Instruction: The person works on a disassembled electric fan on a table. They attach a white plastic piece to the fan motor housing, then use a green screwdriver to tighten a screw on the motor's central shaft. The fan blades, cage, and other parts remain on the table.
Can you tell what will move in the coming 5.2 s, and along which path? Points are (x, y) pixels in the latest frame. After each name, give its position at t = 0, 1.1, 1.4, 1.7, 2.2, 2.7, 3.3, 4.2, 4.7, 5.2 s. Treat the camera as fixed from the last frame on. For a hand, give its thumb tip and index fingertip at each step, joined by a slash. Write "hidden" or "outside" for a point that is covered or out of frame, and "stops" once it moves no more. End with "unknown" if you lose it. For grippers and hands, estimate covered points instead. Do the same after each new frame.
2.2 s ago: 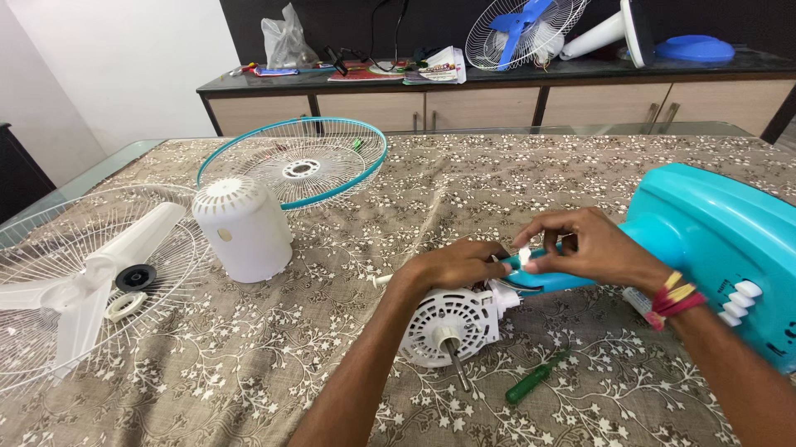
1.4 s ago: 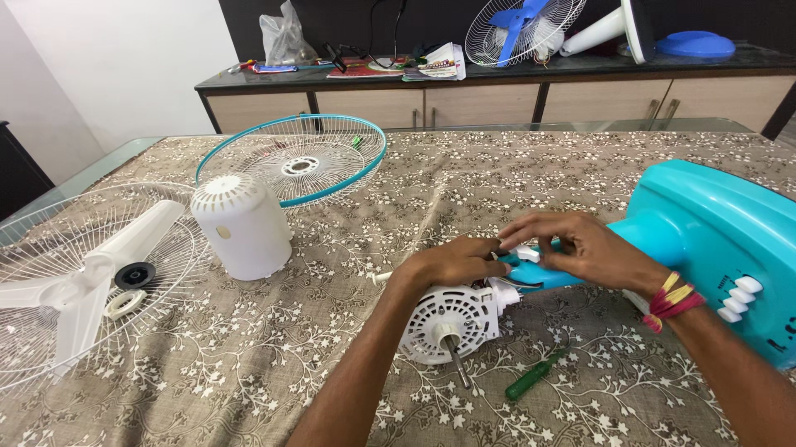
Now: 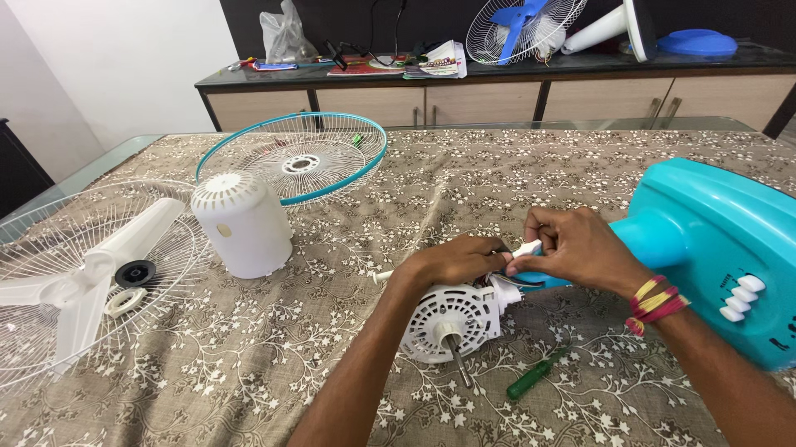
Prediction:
left hand: (511, 254)/(499, 264) (501, 262)/(495, 261) (502, 263)/(497, 258) (504, 262)/(498, 250) (509, 260)/(502, 248) (513, 249)/(497, 266) (513, 241)/(475, 270) (502, 253)/(491, 268) stops
right hand: (511, 271)/(540, 251) (509, 263)/(521, 240) (533, 245)/(517, 239) (528, 250)/(513, 238) (516, 262)/(525, 237) (542, 241)/(522, 231) (525, 270)/(506, 234) (523, 266)/(521, 245) (531, 272)/(500, 250) (508, 276)/(506, 250)

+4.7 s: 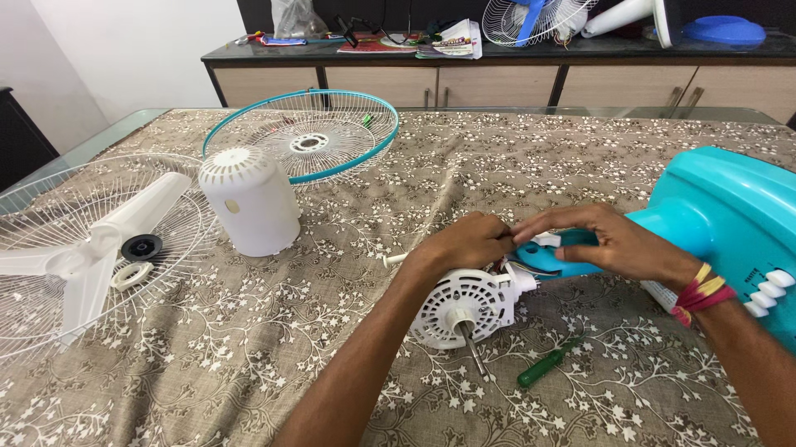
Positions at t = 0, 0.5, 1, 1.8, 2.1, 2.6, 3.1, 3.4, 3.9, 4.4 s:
right hand: (549, 263)/(517, 240) (524, 267)/(523, 240) (553, 246)/(524, 228) (548, 221)/(546, 214) (545, 250)/(523, 236) (556, 207)/(538, 198) (549, 229)/(560, 249) (541, 241)/(542, 245) (551, 241)/(530, 244) (549, 221)/(540, 222)

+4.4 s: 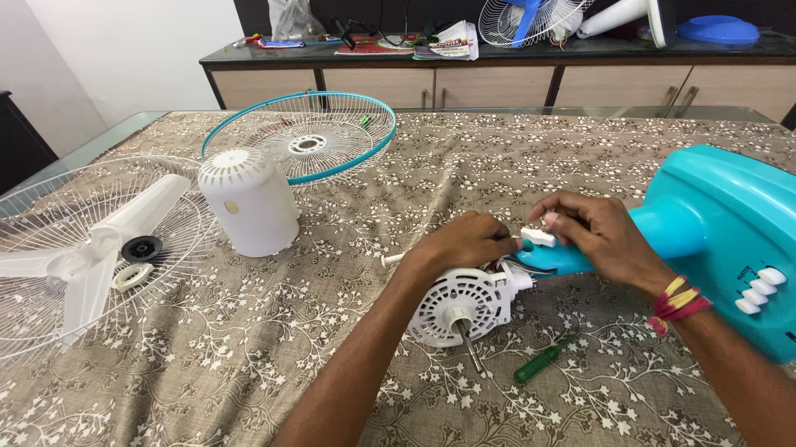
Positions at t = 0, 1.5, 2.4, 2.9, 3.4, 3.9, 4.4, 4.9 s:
left hand: (521, 247)/(500, 259) (518, 246)/(502, 258) (523, 233)/(494, 262) (516, 238)/(498, 257) (515, 243)/(501, 256) (517, 243)/(505, 257) (517, 242)/(505, 255) (519, 278)/(505, 263)
right hand: (546, 220)/(537, 221) (550, 244)/(524, 242) (551, 248)/(532, 228) (532, 249)/(530, 230) (556, 256)/(516, 231) (554, 253)/(513, 227) (529, 252)/(557, 238) (548, 244)/(533, 224)

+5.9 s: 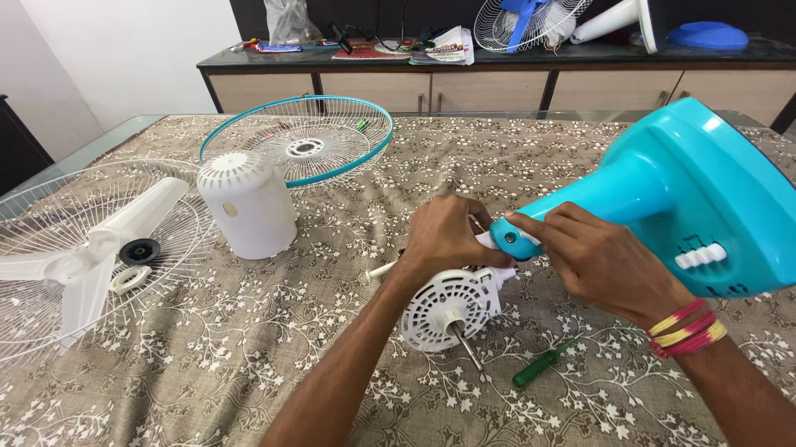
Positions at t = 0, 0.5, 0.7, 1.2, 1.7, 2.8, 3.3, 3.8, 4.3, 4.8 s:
white plastic wing knob: (527, 235) (520, 227) (524, 234) (522, 229) hidden (517, 227) (517, 235) (509, 235) (518, 224) (514, 226)
teal fan base with neck: (682, 194) (675, 183) (676, 183) (677, 188) (669, 185) (658, 185) (660, 185) (658, 186) stops
right hand: (546, 253)/(509, 209) (516, 252)/(525, 249) (545, 252)/(517, 233) (522, 262)/(529, 210) (545, 253)/(512, 234) (517, 245)/(537, 247) (539, 243)/(507, 224) (506, 235)/(490, 204) (510, 246)/(510, 208) (509, 246)/(506, 198)

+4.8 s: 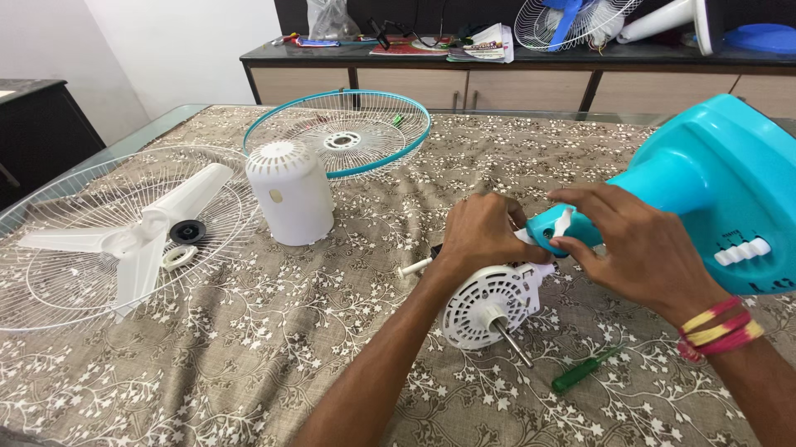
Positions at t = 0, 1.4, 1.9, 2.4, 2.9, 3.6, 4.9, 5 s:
teal fan base with neck: (714, 190) (714, 190) (707, 191) (700, 191) (700, 189) (698, 187) (715, 193) (713, 192)
right hand: (556, 243)/(556, 193) (554, 238)/(558, 218) (555, 236)/(560, 225) (562, 232)/(554, 217) (560, 235)/(565, 216) (544, 231)/(571, 236) (550, 242)/(570, 232) (538, 236)/(565, 222)

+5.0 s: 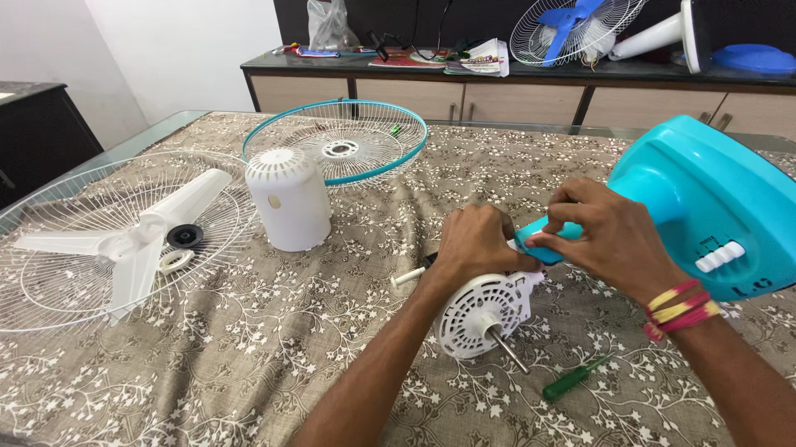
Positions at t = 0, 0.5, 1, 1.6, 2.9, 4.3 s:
left hand: (535, 268)/(508, 249) (536, 265)/(505, 251) (537, 269)/(509, 239) (524, 262)/(506, 243) (543, 239)/(496, 251) (541, 235)/(499, 256)
right hand: (530, 242)/(555, 230) (539, 209)/(552, 214) (501, 212)/(492, 209) (526, 222)/(532, 189) (536, 240)/(568, 240) (554, 249)/(545, 216)

